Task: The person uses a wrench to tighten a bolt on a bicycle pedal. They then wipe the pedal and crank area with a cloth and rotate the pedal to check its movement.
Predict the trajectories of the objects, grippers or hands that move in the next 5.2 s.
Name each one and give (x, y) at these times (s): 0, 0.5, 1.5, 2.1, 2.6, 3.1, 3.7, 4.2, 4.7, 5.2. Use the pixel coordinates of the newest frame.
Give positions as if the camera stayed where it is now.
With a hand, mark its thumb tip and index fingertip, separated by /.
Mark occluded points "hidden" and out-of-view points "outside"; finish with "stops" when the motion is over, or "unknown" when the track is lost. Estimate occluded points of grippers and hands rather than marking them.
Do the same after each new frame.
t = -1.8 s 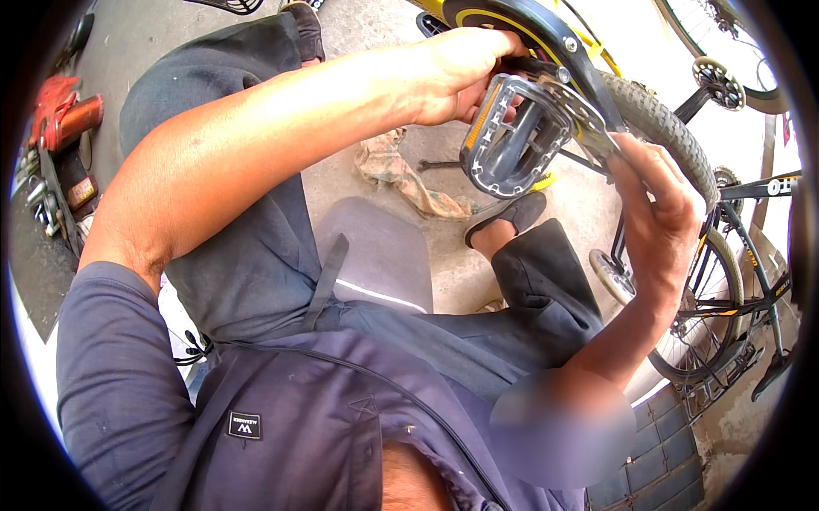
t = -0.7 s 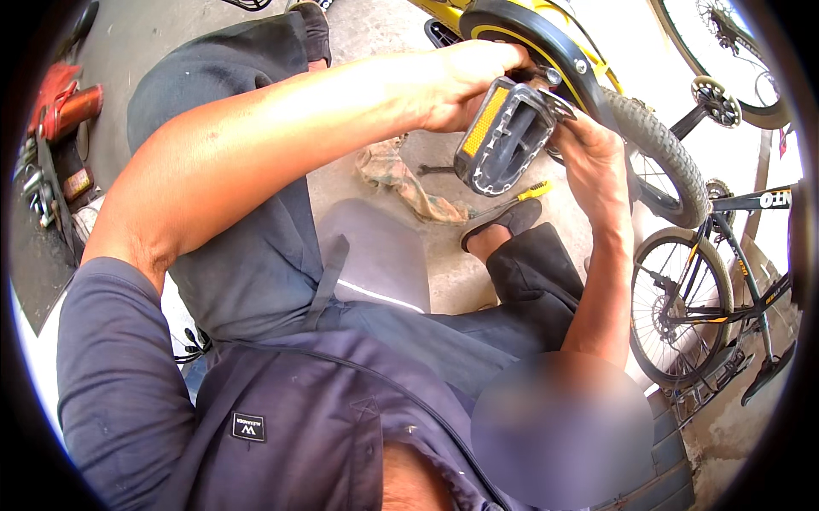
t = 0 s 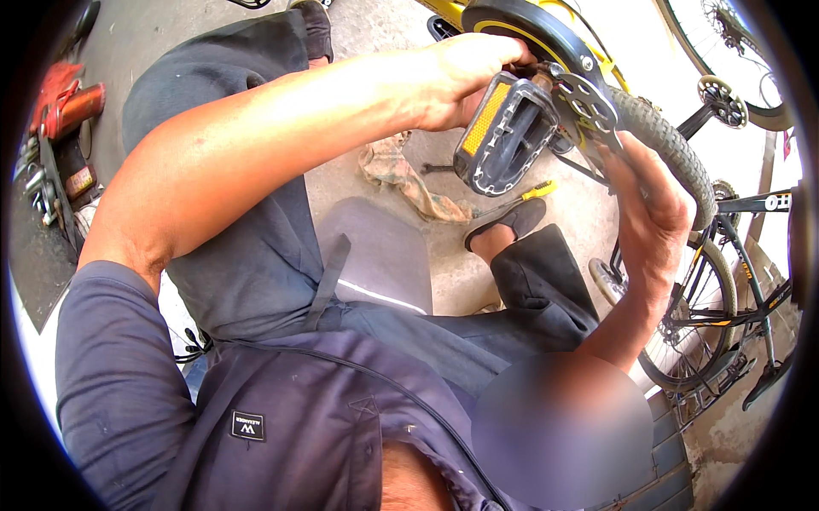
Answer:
flat metal multi-hole wrench: (594, 118) (596, 133) (597, 142) (578, 125) (567, 117) (589, 124) (595, 137) (595, 141) (593, 138) (576, 122)
right hand: (610, 165)/(618, 137) (618, 177)/(624, 151) (619, 178)/(625, 153) (582, 165)/(584, 138) (559, 147)/(560, 125) (605, 161)/(610, 140) (610, 178)/(617, 151) (616, 175)/(620, 152) (612, 170)/(615, 147) (595, 158)/(596, 133)

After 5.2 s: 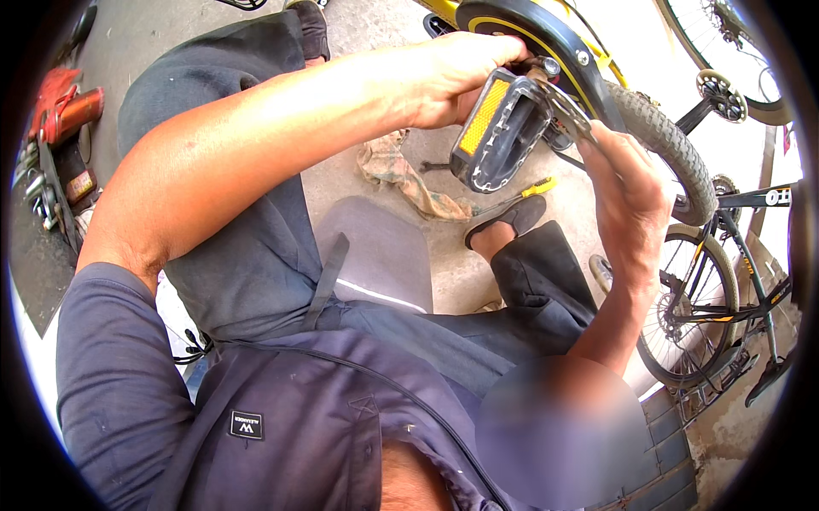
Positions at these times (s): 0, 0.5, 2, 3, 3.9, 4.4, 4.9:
flat metal multi-hole wrench: (573, 118) (569, 114) (569, 119) (577, 128) (580, 120) (616, 126) (640, 126)
black bicycle pedal with yellow reflectors: (500, 130) (501, 131) (514, 139) (532, 153) stops
left hand: (532, 47)/(539, 66) (533, 47)/(539, 67) (527, 61)/(535, 80) (538, 61)/(540, 82) (544, 61)/(531, 87) stops
right hand: (592, 153)/(593, 128) (570, 141)/(574, 116) (546, 149)/(551, 143) (559, 153)/(556, 145) (536, 125)/(529, 126) (585, 151)/(587, 138) (629, 174)/(637, 145)

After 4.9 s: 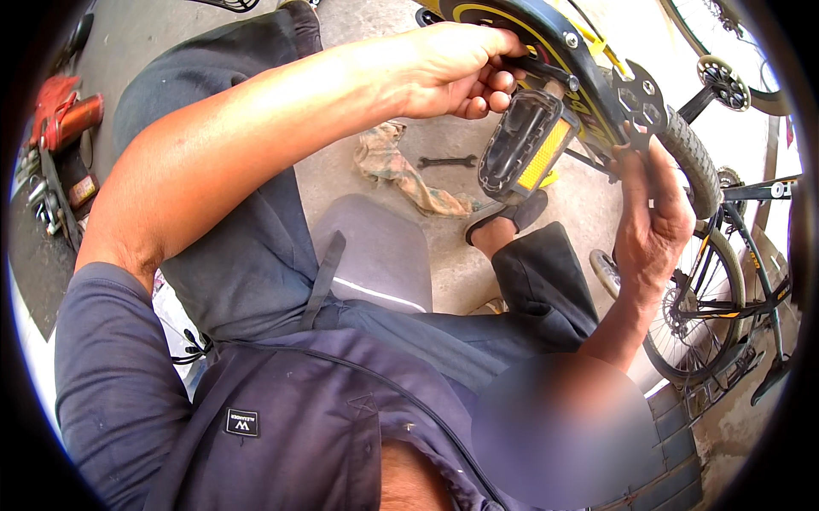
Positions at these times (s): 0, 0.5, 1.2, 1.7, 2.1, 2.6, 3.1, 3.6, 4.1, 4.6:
flat metal multi-hole wrench: (637, 112) (611, 126) (601, 135) (589, 124) (578, 119) (567, 99) (564, 95) (575, 104) (605, 116) (601, 115)
black bicycle pedal with yellow reflectors: (527, 146) (528, 148) (528, 148) (528, 147) (525, 142) (516, 135) (512, 131) (515, 135) stops
right hand: (628, 164)/(636, 132) (634, 179)/(634, 151) (627, 180)/(625, 146) (610, 164)/(606, 136) (589, 153)/(588, 126) (544, 131)/(535, 113) (538, 134)/(528, 117) (564, 131)/(566, 114) (606, 151)/(614, 131) (619, 160)/(624, 132)

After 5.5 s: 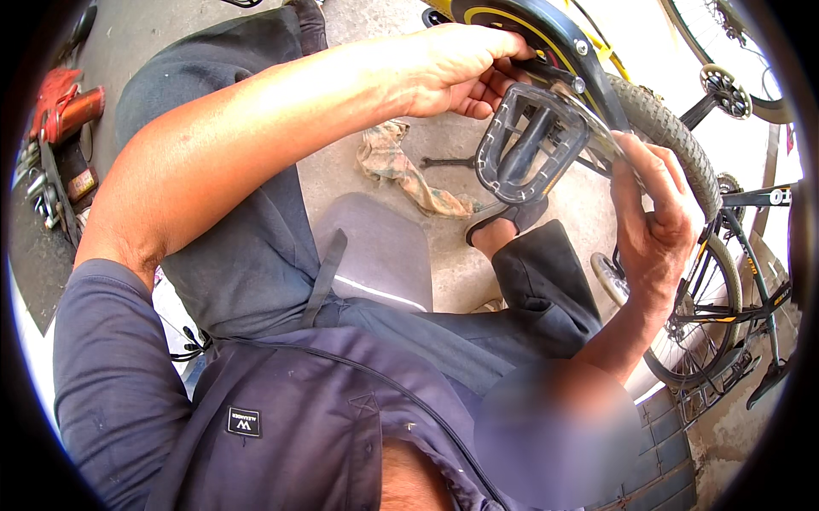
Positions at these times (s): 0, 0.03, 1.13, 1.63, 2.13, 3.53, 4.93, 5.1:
flat metal multi-hole wrench: (601, 133) (601, 133) (587, 121) (578, 115) (587, 119) (599, 138) (588, 123) (584, 119)
right hand: (625, 171)/(623, 139) (625, 171)/(623, 139) (600, 153)/(597, 128) (570, 144)/(566, 118) (579, 142)/(577, 121) (622, 180)/(621, 148) (590, 152)/(589, 130) (577, 146)/(578, 123)

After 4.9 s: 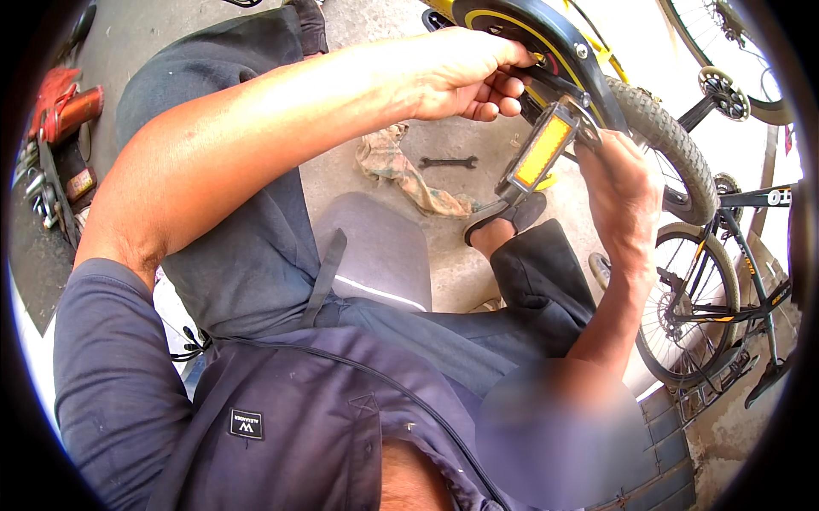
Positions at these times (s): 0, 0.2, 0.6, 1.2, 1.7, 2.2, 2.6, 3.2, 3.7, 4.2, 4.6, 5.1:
flat metal multi-hole wrench: (586, 124) (583, 121) (571, 110) (580, 110) (605, 111) (598, 118) (602, 132) (591, 131) (590, 126) (578, 119) (570, 113) (570, 106)
black bicycle pedal with yellow reflectors: (537, 149) (536, 148) (526, 142) (504, 128) (511, 134) (524, 142) (530, 146) (533, 148) (531, 146) (522, 142) (513, 136) (519, 139)
right hand: (589, 153)/(588, 131) (575, 147)/(576, 124) (536, 127)/(540, 115) (564, 132)/(568, 114) (600, 157)/(606, 129) (613, 162)/(614, 133) (614, 172)/(614, 137) (610, 174)/(609, 136) (610, 159)/(607, 130) (590, 152)/(587, 125) (571, 143)/(573, 117) (540, 126)/(542, 116)

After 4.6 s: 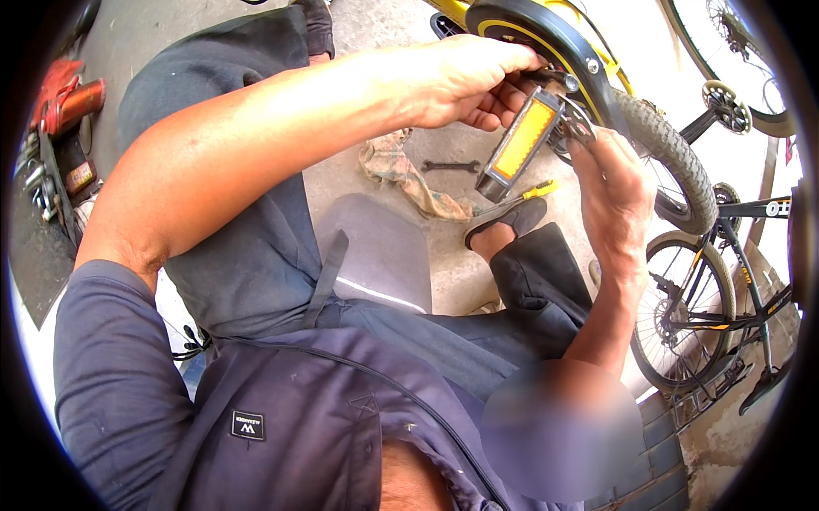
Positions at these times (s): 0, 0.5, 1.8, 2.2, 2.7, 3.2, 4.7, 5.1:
flat metal multi-hole wrench: (577, 124) (577, 117) (585, 129) (625, 127) (617, 141) (607, 144) (582, 117) (582, 122)
black bicycle pedal with yellow reflectors: (520, 144) (526, 148) (534, 151) (534, 152) (536, 153) (537, 154) (531, 145) (531, 148)
right hand: (577, 153)/(579, 128) (547, 136)/(549, 125) (543, 148)/(540, 136) (594, 157)/(595, 142) (625, 190)/(630, 161) (622, 189)/(624, 159) (556, 149)/(551, 131) (547, 132)/(540, 119)

